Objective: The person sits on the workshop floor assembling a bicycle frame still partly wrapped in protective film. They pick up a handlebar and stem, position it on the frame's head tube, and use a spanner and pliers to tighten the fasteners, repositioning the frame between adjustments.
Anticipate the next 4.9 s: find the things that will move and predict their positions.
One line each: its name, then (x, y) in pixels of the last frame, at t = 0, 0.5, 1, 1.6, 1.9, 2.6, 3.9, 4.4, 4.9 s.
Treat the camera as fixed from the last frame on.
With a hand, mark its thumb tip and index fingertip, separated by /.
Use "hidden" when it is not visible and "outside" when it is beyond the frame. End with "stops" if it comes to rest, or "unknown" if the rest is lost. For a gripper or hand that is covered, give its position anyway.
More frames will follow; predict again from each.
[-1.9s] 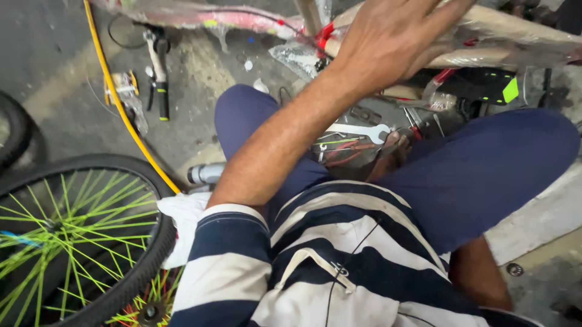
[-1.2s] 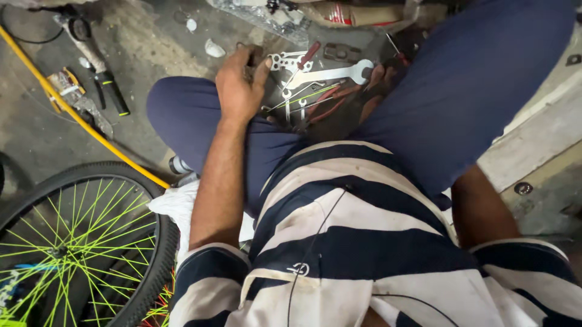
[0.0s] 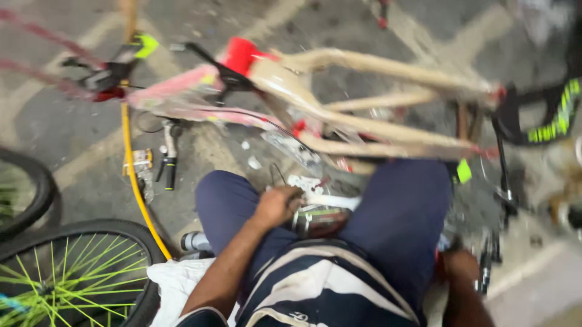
black steel bottom bracket spindle: hidden (428, 198) (348, 200) (318, 196) (317, 195) (306, 174) (295, 166) (297, 176) (293, 182)
left hand: (302, 203)/(300, 194) (380, 223)/(387, 186) (331, 220)/(325, 205) (300, 212)/(307, 198) (302, 212)/(309, 198) (285, 189)/(286, 172) (272, 181)/(274, 164) (255, 198)/(270, 176) (253, 200)/(267, 178)
right hand: (441, 261)/(448, 266) (418, 203)/(433, 191) (351, 206)/(347, 197) (335, 201)/(332, 188) (337, 202)/(333, 193) (329, 178)/(331, 163) (317, 170)/(317, 155) (330, 178)/(322, 162) (332, 190)/(315, 171)

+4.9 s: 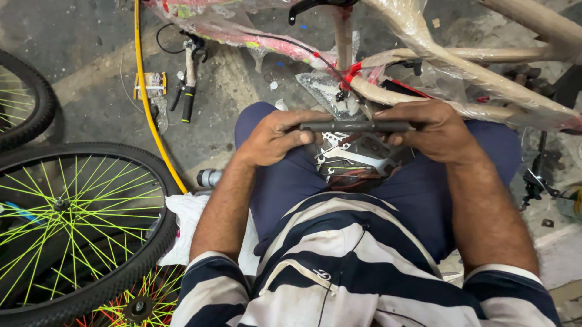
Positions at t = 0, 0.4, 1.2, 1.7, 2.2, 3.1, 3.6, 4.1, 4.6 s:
black steel bottom bracket spindle: (355, 126) (355, 125) (353, 121) (355, 104) outside outside outside outside outside
left hand: (312, 139)/(326, 118) (312, 137)/(325, 116) (312, 130)/(324, 112) (341, 100)/(337, 83) outside outside outside stops
right hand: (393, 141)/(379, 119) (388, 140)/(376, 116) (387, 134)/(376, 110) (365, 123)/(365, 98) outside outside outside outside outside

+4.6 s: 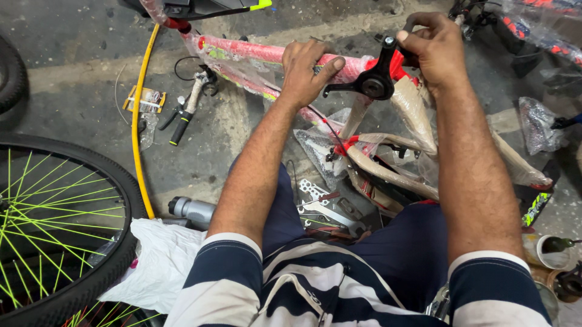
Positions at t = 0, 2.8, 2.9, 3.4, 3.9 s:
black steel bottom bracket spindle: (405, 38) hidden hidden (372, 78) (372, 78)
dark metal bearing cup: hidden hidden hidden (412, 38) (389, 53)
left hand: (342, 64)/(330, 51) (305, 29)/(299, 33) (316, 26)/(303, 33) (322, 26)/(309, 34) (323, 29)/(310, 39)
right hand: (401, 36)/(408, 23) (539, 255)/(540, 244) (542, 212)/(544, 198) (424, 27)/(424, 31) (399, 41)/(386, 37)

